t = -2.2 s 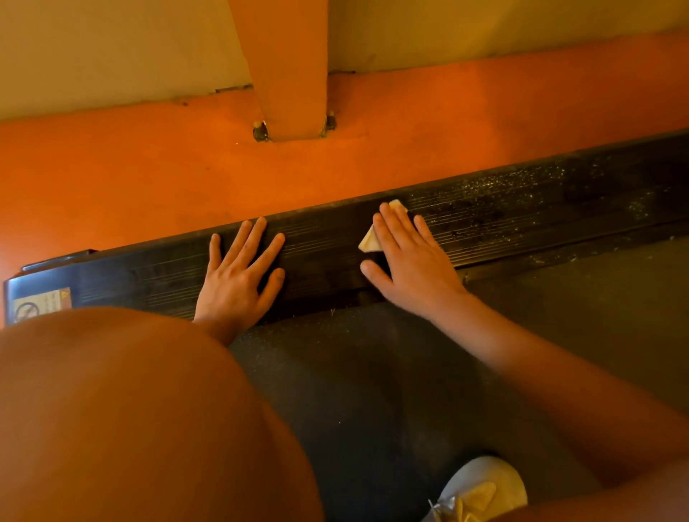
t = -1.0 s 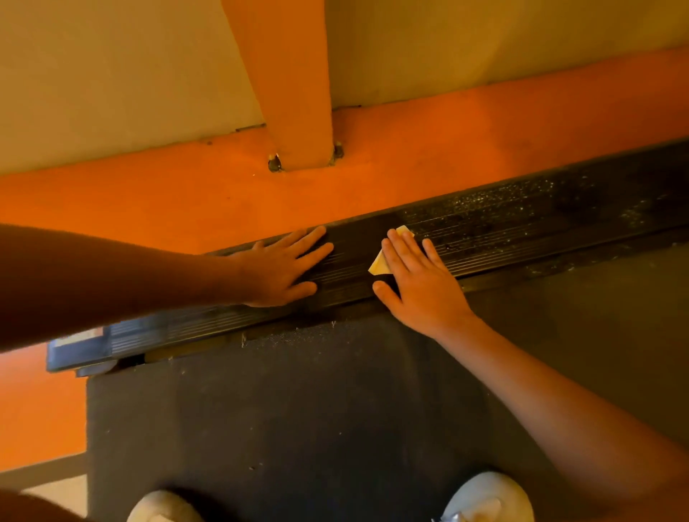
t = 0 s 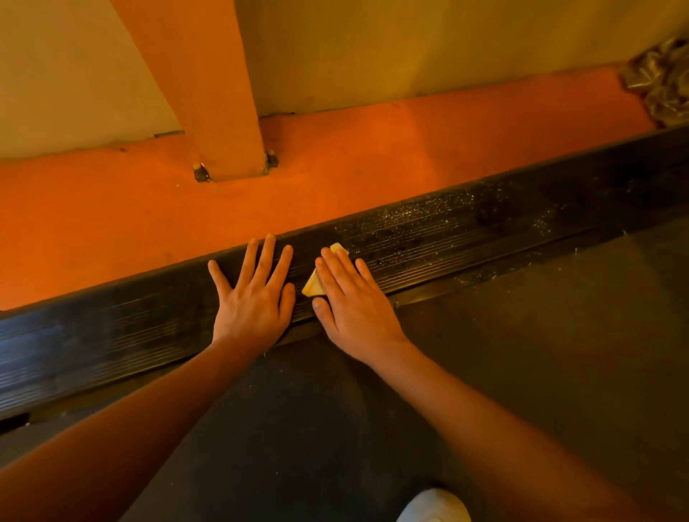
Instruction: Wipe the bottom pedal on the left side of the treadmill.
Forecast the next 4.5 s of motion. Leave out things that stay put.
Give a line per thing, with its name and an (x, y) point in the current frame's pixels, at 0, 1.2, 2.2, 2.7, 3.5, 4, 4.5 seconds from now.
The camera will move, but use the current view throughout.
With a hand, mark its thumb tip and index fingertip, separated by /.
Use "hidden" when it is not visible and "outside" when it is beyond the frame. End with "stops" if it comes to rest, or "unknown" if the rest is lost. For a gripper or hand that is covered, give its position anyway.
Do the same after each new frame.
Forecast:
folded pale yellow cloth: (325, 272) (331, 274) (341, 284) (340, 271) (354, 282) (351, 273) (346, 256)
right hand: (315, 296)/(321, 257) (315, 297)/(326, 255) (329, 311)/(337, 268) (329, 298)/(337, 254) (339, 306)/(347, 262) (336, 297)/(347, 256) (333, 283)/(345, 243)

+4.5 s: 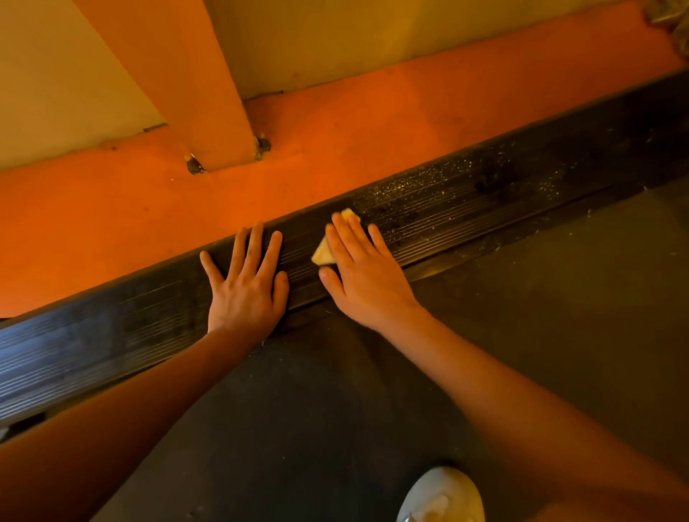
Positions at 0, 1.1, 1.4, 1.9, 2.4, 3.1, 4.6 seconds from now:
folded pale yellow cloth: (336, 239) (347, 217) (346, 218) (341, 206) (349, 212) (378, 257) (395, 250)
left hand: (283, 271)/(273, 234) (297, 261)/(287, 225) (298, 261)/(288, 224) (297, 260)/(287, 224) (297, 261)/(287, 223) (297, 260)/(287, 223) (338, 261)/(340, 224)
right hand: (324, 268)/(335, 225) (335, 237)/(344, 198) (336, 246)/(348, 206) (329, 228)/(342, 192) (336, 235)/(348, 195) (366, 281)/(374, 238) (386, 269)/(387, 230)

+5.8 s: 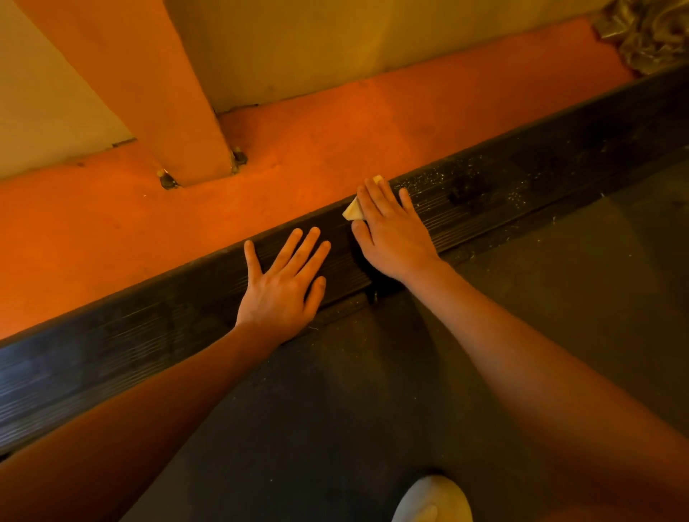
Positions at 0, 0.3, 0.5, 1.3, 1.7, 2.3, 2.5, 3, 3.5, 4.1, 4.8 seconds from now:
folded pale yellow cloth: (365, 201) (378, 242) (366, 206) (377, 223) (382, 238) (378, 205) (393, 229) (399, 246) (400, 251) (385, 220) (400, 229)
right hand: (357, 221)/(364, 187) (370, 264)/(377, 225) (357, 223)/(365, 189) (369, 245)/(376, 207) (375, 258)/(382, 220) (370, 226)/(378, 193) (382, 245)/(386, 210) (390, 262)/(392, 224) (391, 269)/(393, 229) (380, 242)/(383, 206) (390, 247)/(391, 210)

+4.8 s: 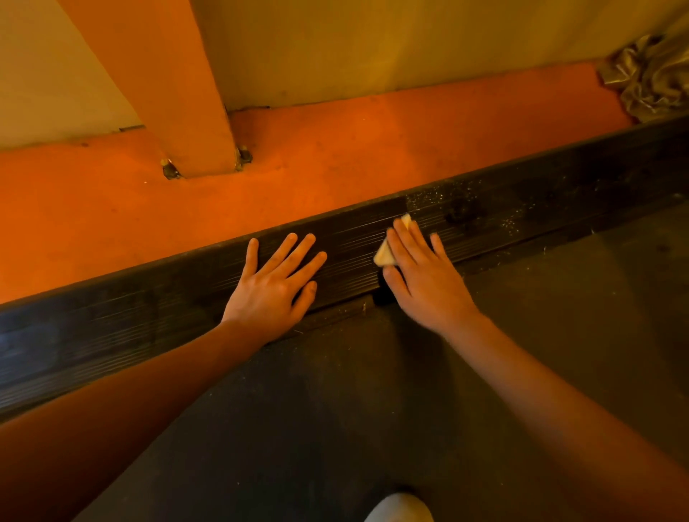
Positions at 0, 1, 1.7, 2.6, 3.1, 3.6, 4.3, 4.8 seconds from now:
folded pale yellow cloth: (395, 243) (408, 265) (389, 214) (390, 215) (398, 204) (395, 208) (418, 256) (422, 241)
right hand: (384, 260)/(389, 223) (397, 279)/(400, 241) (379, 236)/(387, 201) (382, 232)/(388, 201) (389, 221)/(396, 192) (388, 223)/(395, 194) (410, 274)/(416, 238) (414, 259)/(420, 226)

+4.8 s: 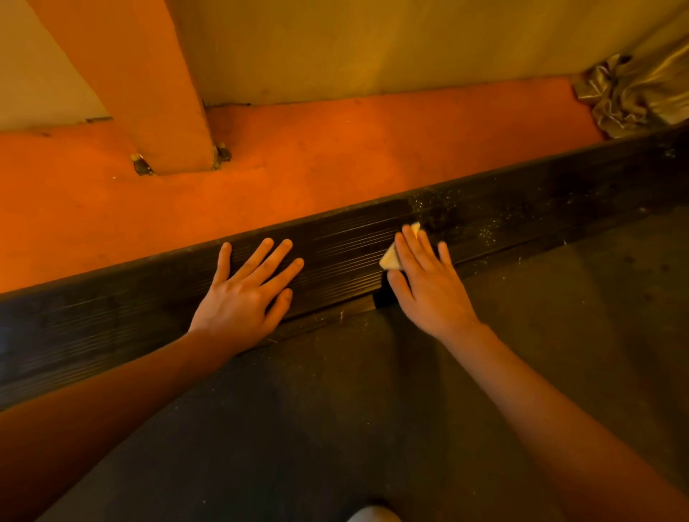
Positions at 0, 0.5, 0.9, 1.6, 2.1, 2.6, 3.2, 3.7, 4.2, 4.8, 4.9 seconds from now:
folded pale yellow cloth: (402, 250) (410, 253) (415, 270) (421, 254) (415, 243) (418, 241) (416, 237) (412, 236) (407, 226) stops
left hand: (287, 291)/(298, 259) (288, 292)/(297, 261) (349, 275)/(357, 250) (352, 271)/(361, 244) (351, 271)/(360, 243) (352, 272)/(360, 243) (352, 271)/(360, 244) (353, 270)/(361, 244) (352, 269)/(361, 244) (352, 266)/(359, 243) (350, 263)/(357, 241)
right hand: (393, 268)/(400, 234) (399, 272)/(407, 235) (403, 288)/(408, 250) (414, 270)/(413, 237) (406, 258)/(408, 224) (408, 255)/(411, 223) (408, 256)/(411, 222) (409, 254)/(409, 222) (399, 248)/(405, 214) (399, 245)/(403, 209) (400, 243)/(403, 208)

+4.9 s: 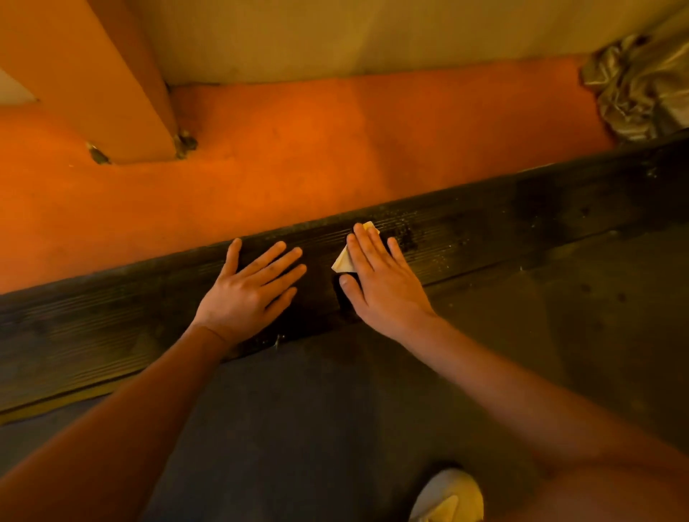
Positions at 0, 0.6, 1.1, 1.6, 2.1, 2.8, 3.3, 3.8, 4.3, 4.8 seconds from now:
folded pale yellow cloth: (355, 251) (359, 260) (360, 265) (363, 262) (373, 278) (367, 252) (368, 249) (375, 256) (386, 272) (388, 253)
left hand: (290, 289)/(302, 264) (315, 275)/(299, 241) stops
right hand: (344, 271)/(352, 231) (347, 279)/(352, 237) (350, 284)/(353, 243) (352, 285)/(355, 243) (363, 298)/(366, 255) (356, 278)/(363, 235) (357, 275)/(363, 231) (364, 281)/(370, 239) (372, 295)/(379, 251) (378, 275)/(384, 235)

